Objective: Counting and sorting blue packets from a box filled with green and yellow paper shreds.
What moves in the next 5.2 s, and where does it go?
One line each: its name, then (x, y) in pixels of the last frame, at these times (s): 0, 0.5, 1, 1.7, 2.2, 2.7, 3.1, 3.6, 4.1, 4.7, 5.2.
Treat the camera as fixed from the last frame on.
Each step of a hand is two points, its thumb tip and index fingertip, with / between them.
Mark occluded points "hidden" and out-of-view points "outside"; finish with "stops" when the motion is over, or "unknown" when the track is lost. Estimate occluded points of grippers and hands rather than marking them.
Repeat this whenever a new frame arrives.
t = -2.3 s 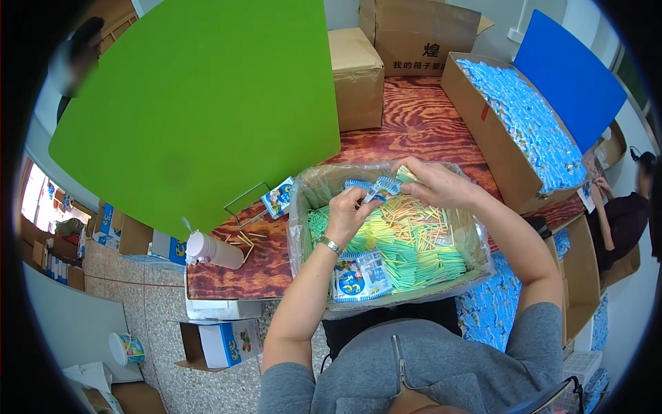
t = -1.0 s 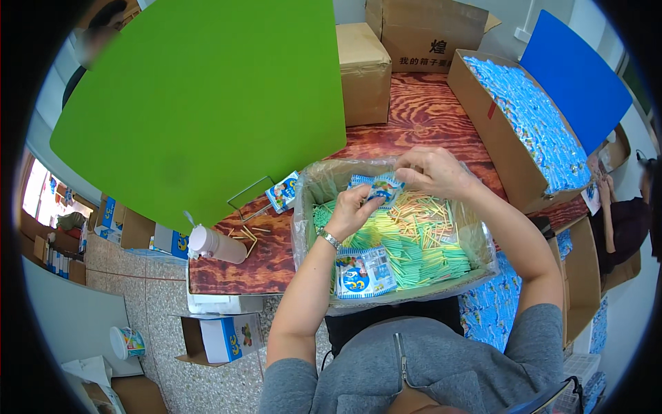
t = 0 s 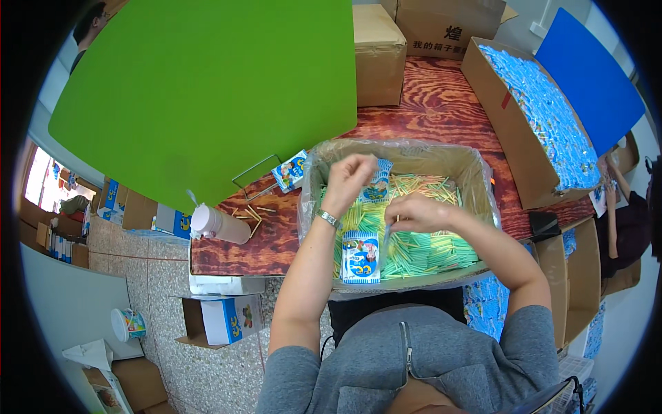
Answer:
blue printed packet: (388, 232) (393, 182) (399, 178) (396, 170) (398, 170) (396, 168) (395, 165) (405, 165) (403, 170) (386, 177) (383, 175)
bunch of thin colored straws: hidden hidden hidden hidden (441, 209) (432, 181) (431, 164) (419, 156) (403, 163) hidden hidden
left hand: (371, 161)/(376, 163) (388, 182)/(386, 180) (391, 184)/(384, 186) (388, 180)/(378, 182) (389, 181)/(379, 183) (387, 180)/(377, 182) (387, 177)/(377, 179) (391, 176)/(382, 172) (393, 179)/(386, 172) (351, 151)/(355, 146) (348, 149)/(356, 149)
right hand: (395, 230)/(393, 222) (409, 167)/(404, 156) (401, 168)/(403, 162) (435, 222)/(431, 218) (443, 215)/(443, 210) (426, 179)/(424, 185) (425, 164)/(422, 169) (420, 167)/(407, 145) (413, 173)/(401, 145) (391, 182)/(387, 171) (369, 231)/(370, 214)

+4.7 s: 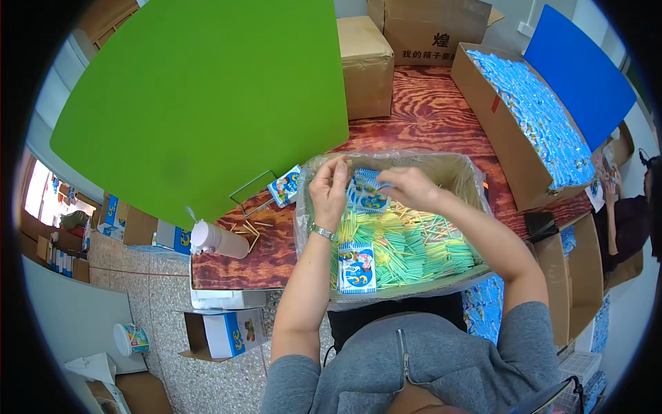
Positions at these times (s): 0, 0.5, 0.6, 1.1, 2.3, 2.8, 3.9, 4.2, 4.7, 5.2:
blue printed packet: (357, 267) (357, 267) (356, 267) (361, 253) (397, 184) stops
bunch of thin colored straws: hidden hidden hidden hidden hidden hidden (435, 186) (431, 182) (432, 179) (435, 203)
left hand: (342, 164)/(347, 159) (340, 162)/(347, 162) (341, 162)/(349, 162) (348, 165)/(358, 166) (393, 197)/(383, 201) (394, 197)/(381, 203) stops
right hand: (383, 192)/(379, 181) (365, 241)/(365, 224) (363, 251)/(371, 239) (373, 234)/(371, 230) (444, 234)/(445, 210) (443, 221)/(443, 197) (428, 185)/(426, 192) (424, 169)/(421, 178) (424, 170)/(424, 180) (432, 211)/(439, 203)

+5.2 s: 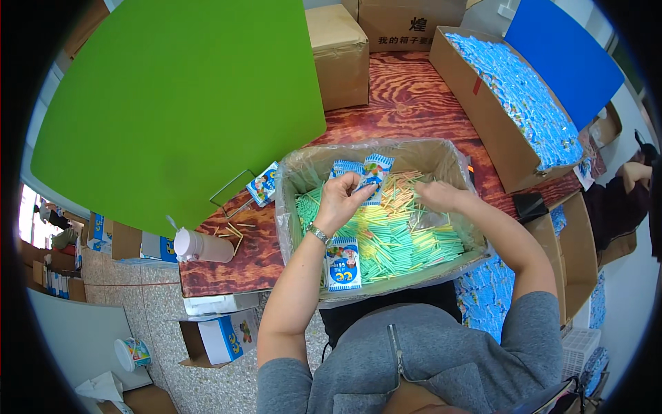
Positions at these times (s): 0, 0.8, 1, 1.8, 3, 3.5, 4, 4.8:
blue printed packet: (374, 173) (374, 173) (376, 173) (380, 175) (379, 181) (371, 175) (356, 171) (345, 179)
bunch of thin colored straws: (420, 190) (418, 182) (417, 170) (416, 151) (395, 173) hidden hidden hidden
left hand: (373, 188)/(359, 195) (370, 188)/(359, 195) (375, 187)/(361, 194) (377, 189)/(366, 191) (373, 187)/(368, 181) (371, 185)/(366, 179) (342, 175)/(338, 153) (319, 163)/(317, 155)
right hand: (417, 199)/(424, 190) (409, 176)/(411, 183) (409, 161)/(407, 169) (408, 164)/(406, 156) (405, 192)/(392, 152) (392, 173)/(372, 118) (369, 170)/(358, 146) (349, 238)/(354, 223)

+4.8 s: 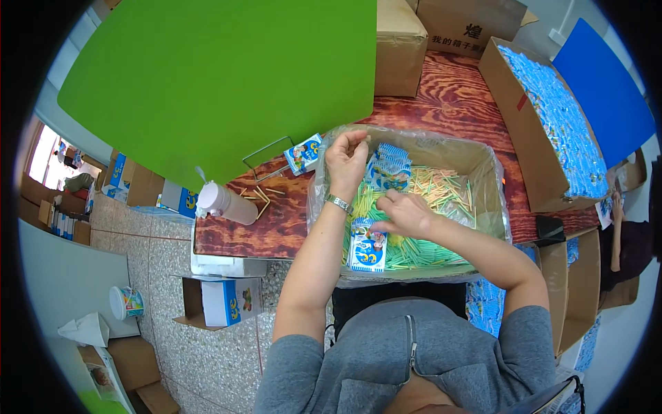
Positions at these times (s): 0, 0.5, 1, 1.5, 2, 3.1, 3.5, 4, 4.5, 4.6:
blue printed packet: (368, 246) (375, 244) (406, 169) (418, 176) (421, 175) (421, 175) (424, 178) (428, 175) (423, 168) (423, 167)
left hand: (364, 143)/(364, 134) (369, 143)/(369, 137) (399, 162)/(405, 167) (413, 178)/(406, 180) (411, 180)/(402, 182) (410, 181)/(404, 181) (416, 184)/(407, 187) (421, 187)/(405, 187) (417, 181)/(396, 183) (417, 182)/(396, 183)
right hand: (379, 222)/(387, 208) (387, 222)/(386, 216) (424, 168)/(428, 162) (428, 171)/(434, 167) (459, 198)/(459, 188) (459, 202)/(456, 197) (445, 177)/(444, 170) (430, 174)/(432, 165) (455, 186)/(448, 174) (454, 189)/(448, 173)

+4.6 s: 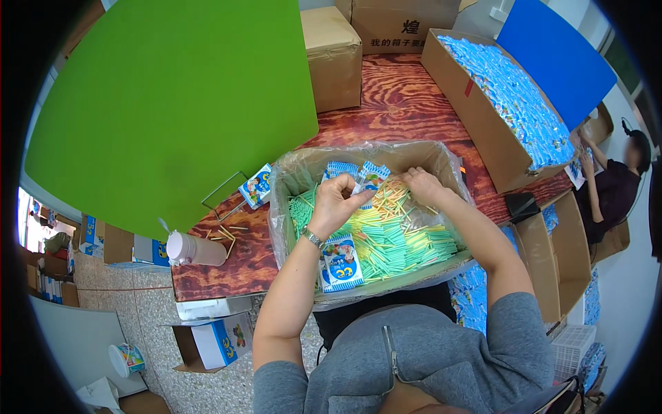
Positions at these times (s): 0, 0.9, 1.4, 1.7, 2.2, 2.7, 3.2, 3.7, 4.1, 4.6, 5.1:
bunch of thin colored straws: hidden hidden (404, 180) (410, 178) (403, 176) (406, 171) (399, 180) (400, 175) (407, 156) (386, 168) hidden
left hand: (370, 193)/(349, 199) (374, 196)/(353, 202) (372, 196)/(349, 202) (374, 196)/(351, 201) (372, 196)/(352, 201) (371, 196)/(351, 201) (371, 195)/(353, 199) (371, 194)/(347, 200) (371, 191)/(354, 196) (369, 189)/(355, 188) (366, 191)/(362, 184)
right hand: (413, 189)/(404, 174) (411, 191)/(409, 180) (414, 185)/(415, 181) (403, 183)/(403, 188) (392, 166)/(392, 172) (398, 167)/(399, 174) (393, 164)/(390, 171) (392, 167)/(389, 170) (401, 161)/(398, 165) (391, 180)/(381, 158) (379, 174)/(361, 127)

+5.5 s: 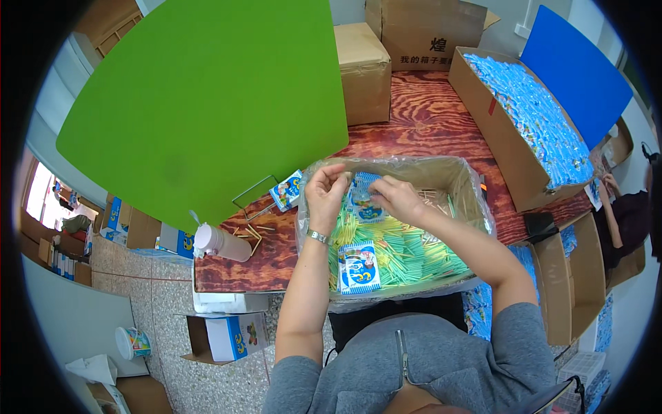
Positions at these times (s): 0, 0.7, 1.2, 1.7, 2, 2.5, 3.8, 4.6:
blue printed packet: (360, 267) (365, 267) (363, 271) (362, 252) (381, 222) (412, 201) (394, 180) (381, 176)
left hand: (346, 177)/(344, 165) (349, 176)/(350, 170) (361, 177)/(362, 170) (366, 247)/(359, 233) (377, 230)/(379, 228) (405, 209)/(404, 212) (397, 195)/(382, 204) (387, 189)/(377, 200)
right hand: (374, 200)/(373, 190) (378, 246)/(375, 240) (367, 260)/(369, 237) (378, 242)/(377, 237) (384, 211)/(387, 205) (412, 194)/(416, 187) (422, 207)/(422, 205) (411, 177)/(408, 184)

